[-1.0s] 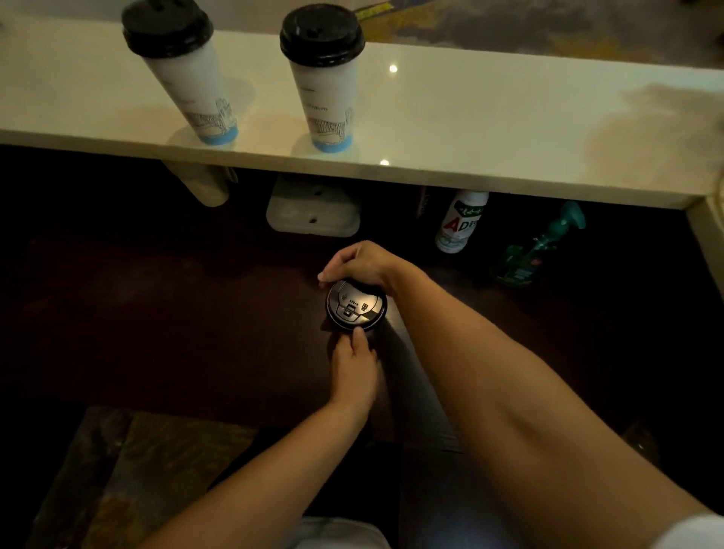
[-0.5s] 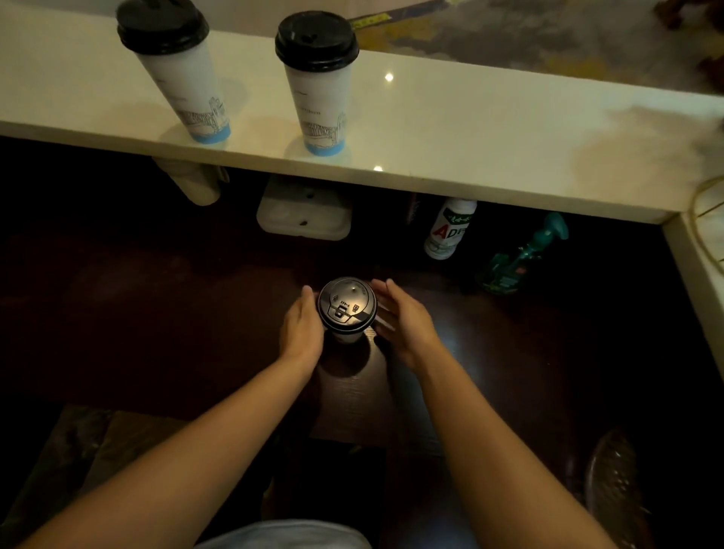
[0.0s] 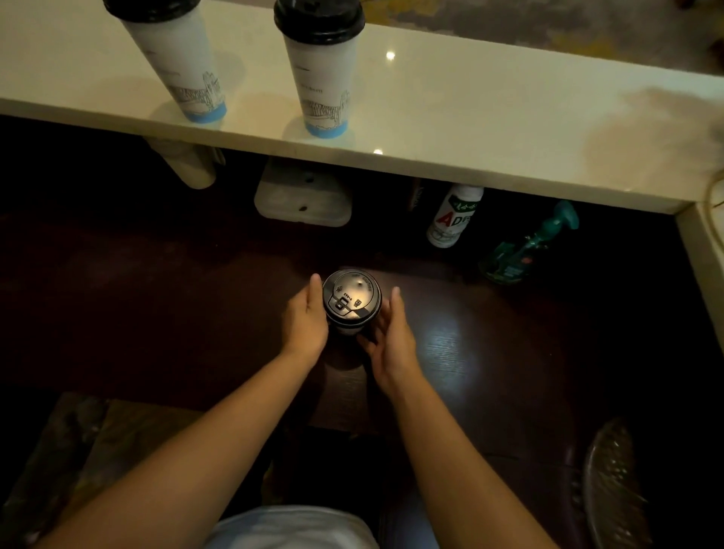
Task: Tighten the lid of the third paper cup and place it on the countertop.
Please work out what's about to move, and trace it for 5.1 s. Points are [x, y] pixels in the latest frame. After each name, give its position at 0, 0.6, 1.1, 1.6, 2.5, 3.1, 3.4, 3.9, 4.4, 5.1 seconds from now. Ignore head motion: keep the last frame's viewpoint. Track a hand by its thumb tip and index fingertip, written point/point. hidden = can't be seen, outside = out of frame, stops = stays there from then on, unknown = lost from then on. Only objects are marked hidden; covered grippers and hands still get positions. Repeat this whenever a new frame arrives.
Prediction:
white paper cup with black lid: [352, 302] [353, 297] [346, 299] [346, 301] [357, 295] [345, 274] [340, 266] [350, 265] [377, 251] [408, 204]
left hand: [315, 273]/[333, 294] [322, 291]/[339, 292] [341, 318]/[338, 308] [323, 295]/[295, 291] [341, 291]/[342, 274] [293, 236]/[301, 238] [296, 220]/[302, 239] [302, 215]/[314, 232] [318, 351]/[283, 304] [311, 366]/[276, 320]
right hand: [386, 293]/[363, 294] [367, 269]/[365, 265] [329, 267]/[334, 260] [384, 265]/[376, 260] [347, 332]/[354, 277] [343, 320]/[329, 254] [336, 308]/[332, 235] [344, 297]/[344, 230] [347, 279]/[382, 219] [399, 238]/[358, 194]

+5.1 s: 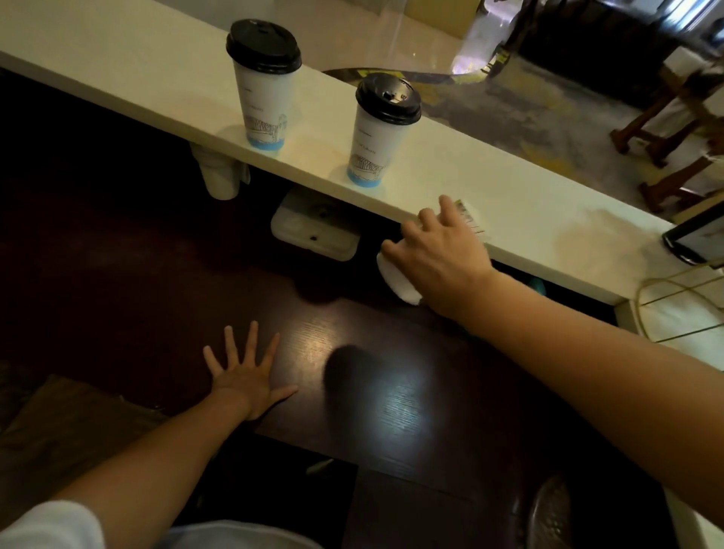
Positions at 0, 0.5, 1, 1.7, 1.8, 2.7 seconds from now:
white paper cup with black lid: [430, 254] [412, 253] [408, 259] [409, 280] [413, 277] [468, 173]
left hand: [300, 383]/[273, 333] [300, 382]/[274, 333] [301, 383]/[275, 333] [390, 321]/[386, 265] [394, 319]/[395, 265] [446, 212]/[442, 157]
right hand: [417, 278]/[390, 237] [392, 282]/[376, 247] [392, 268]/[399, 237] [399, 282]/[404, 265] [407, 282]/[407, 262] [481, 195]/[497, 167]

